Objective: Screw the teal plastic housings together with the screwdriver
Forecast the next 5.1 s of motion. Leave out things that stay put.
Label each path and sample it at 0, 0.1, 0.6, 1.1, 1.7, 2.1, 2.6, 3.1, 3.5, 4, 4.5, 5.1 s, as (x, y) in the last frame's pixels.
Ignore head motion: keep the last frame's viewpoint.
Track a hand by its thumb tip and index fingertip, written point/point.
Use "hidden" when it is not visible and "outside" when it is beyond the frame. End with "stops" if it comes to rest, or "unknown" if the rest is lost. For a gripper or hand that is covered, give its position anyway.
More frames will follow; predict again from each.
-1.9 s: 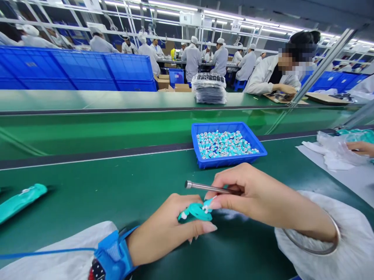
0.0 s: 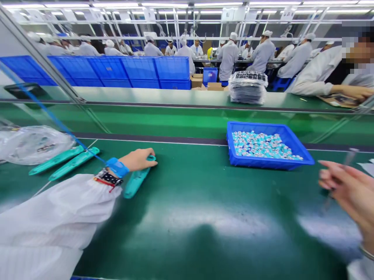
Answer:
metal screwdriver tool: (339, 180) (298, 174) (267, 174) (261, 173) (262, 177) (266, 178) (261, 178) (260, 173) (261, 174) (254, 175) (254, 170) (250, 176)
teal plastic housing: (338, 184) (351, 182) stops
teal plastic housing: (138, 177) (175, 184) (230, 199) (229, 199) (228, 202) (227, 203) (225, 202) (227, 201) (228, 203) (224, 201) stops
left hand: (158, 162)/(155, 158) (183, 164)/(179, 163) (239, 179)/(231, 178) (241, 178)/(231, 178) (240, 182)/(232, 182) (240, 179)/(232, 181) (238, 178)/(232, 180) (239, 182)/(231, 180) (241, 181)/(232, 181) (236, 177)/(232, 181) stops
right hand: (312, 168)/(311, 165) (293, 168)/(289, 164) (272, 159)/(263, 185) (268, 155)/(261, 180) (259, 176)/(250, 186) (271, 171)/(259, 182) (266, 170)/(255, 181) (267, 165)/(256, 178) (263, 168)/(253, 180) (245, 172)/(238, 182) (252, 164)/(244, 175) (245, 175)/(237, 185)

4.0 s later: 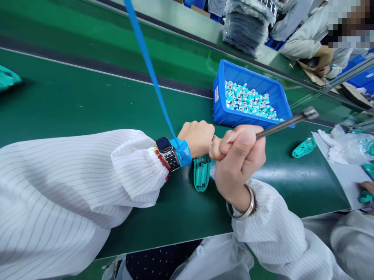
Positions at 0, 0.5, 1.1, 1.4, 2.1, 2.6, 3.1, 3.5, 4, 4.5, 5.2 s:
metal screwdriver tool: (260, 135) (263, 128) (258, 137) (275, 154) (273, 187) (261, 175) (250, 99) (241, 98) (274, 153) (262, 169) (259, 173)
teal plastic housing: (202, 166) (202, 165) (203, 168) (204, 167) (208, 166) (206, 163) (203, 159) (208, 148) (201, 169) (207, 170) (205, 178)
left hand: (215, 139)/(208, 143) (216, 137)/(207, 140) (215, 140)/(207, 143) (217, 134)/(209, 143) (216, 136)/(209, 139) (215, 136)/(208, 139) (213, 146)/(206, 142) (227, 125)/(218, 128) (252, 172)/(234, 178) (242, 192)/(219, 193) (224, 186)/(216, 191)
right hand: (248, 131)/(231, 144) (263, 118)/(244, 135) (249, 134)/(231, 148) (279, 152)/(253, 163) (275, 183)/(249, 190) (265, 169)/(243, 182) (241, 98)/(244, 100) (238, 91)/(240, 97) (262, 148)/(251, 146) (247, 166)/(241, 164) (237, 177)/(239, 171)

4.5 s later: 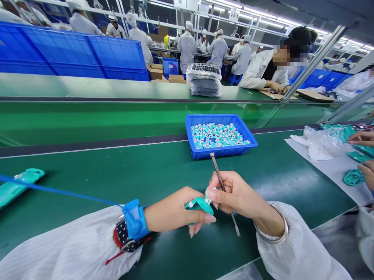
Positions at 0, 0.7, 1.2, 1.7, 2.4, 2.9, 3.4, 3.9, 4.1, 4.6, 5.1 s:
metal screwdriver tool: (225, 194) (226, 198) (242, 200) (239, 193) (231, 178) (219, 181) (213, 174) (211, 178) (210, 178) (214, 173) (211, 176)
teal plastic housing: (200, 205) (200, 215) (219, 210) (274, 157) stops
teal plastic housing: (16, 187) (16, 187) (16, 187) (98, 197) (192, 210) (197, 211) (196, 211) (197, 213) (196, 214) (198, 215) (198, 216)
left hand: (218, 220)/(203, 226) (209, 218)/(205, 225) (205, 222)/(203, 198) unknown
right hand: (207, 197)/(213, 193) (203, 208)/(215, 200) (225, 191)/(230, 200) unknown

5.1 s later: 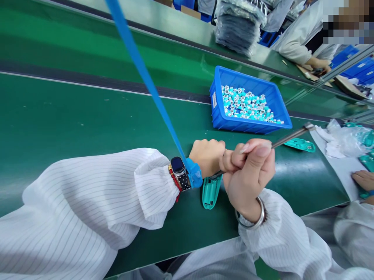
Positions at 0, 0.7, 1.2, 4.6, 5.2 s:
metal screwdriver tool: (262, 151) (275, 161) (271, 160) (262, 220) (280, 219)
teal plastic housing: (212, 184) (212, 183) (212, 184) (217, 171) (215, 167)
left hand: (230, 157)/(219, 157) (225, 149)/(219, 153) (226, 147)/(221, 154) (227, 145)/(225, 146) (225, 144)/(218, 145)
right hand: (265, 144)/(246, 156) (290, 152)/(265, 160) (278, 153)/(256, 161) (252, 218)/(226, 220) (281, 214)/(252, 211)

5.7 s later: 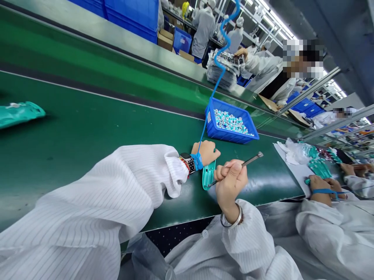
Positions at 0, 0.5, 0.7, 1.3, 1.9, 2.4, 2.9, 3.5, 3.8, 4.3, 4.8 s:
metal screwdriver tool: (236, 170) (221, 163) (212, 160) (227, 150) (246, 136) (240, 143) (236, 141) (250, 148) (243, 146) (245, 145) (260, 160)
teal plastic housing: (209, 171) (205, 169) (206, 169) (235, 160) (269, 150) stops
teal plastic housing: (16, 114) (16, 114) (16, 114) outside (184, 155) (205, 165) (204, 166) (205, 166) stops
left hand: (217, 150)/(212, 153) (207, 142)/(207, 146) (204, 145)/(205, 148) (33, 125)/(25, 112) (195, 142)/(189, 139) (214, 147)/(207, 150) (211, 149)/(205, 150) (214, 149)/(206, 150) (214, 149)/(206, 150) (216, 150)/(207, 152) (217, 151)/(208, 152)
right hand: (238, 164)/(229, 169) (210, 160)/(213, 157) (206, 163)/(206, 158) unknown

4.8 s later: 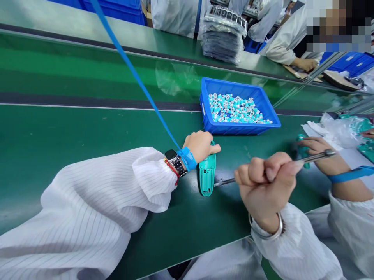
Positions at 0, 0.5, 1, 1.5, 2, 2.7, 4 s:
metal screwdriver tool: (275, 169) (264, 179) (250, 179) (254, 169) (246, 171) (223, 107) (223, 147)
teal plastic housing: (207, 170) (209, 168) (210, 167) (208, 163) (209, 164) (195, 162) (184, 169)
left hand: (219, 146)/(208, 148) (219, 146)/(209, 146) (219, 145)/(209, 143) (217, 143)/(207, 142) (216, 140)/(208, 144) (207, 138)/(201, 146) (218, 172)/(207, 172)
right hand: (293, 157)/(270, 179) (284, 172)/(260, 191) (249, 179)/(237, 194) (269, 160)/(249, 180) (245, 167)/(234, 184) (218, 109)/(218, 107) (216, 158)/(213, 157)

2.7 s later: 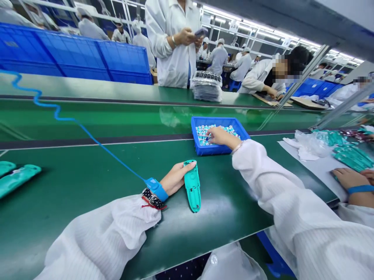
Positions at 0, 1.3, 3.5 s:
metal screwdriver tool: (212, 136) (208, 168) (260, 178)
teal plastic housing: (192, 186) (181, 192) (266, 155)
teal plastic housing: (16, 181) (16, 181) (61, 189)
left hand: (198, 162)/(194, 170) (205, 189)/(199, 191) (98, 168)/(92, 162)
right hand: (208, 138)/(208, 136) (203, 177)/(203, 178) (262, 158)/(259, 151)

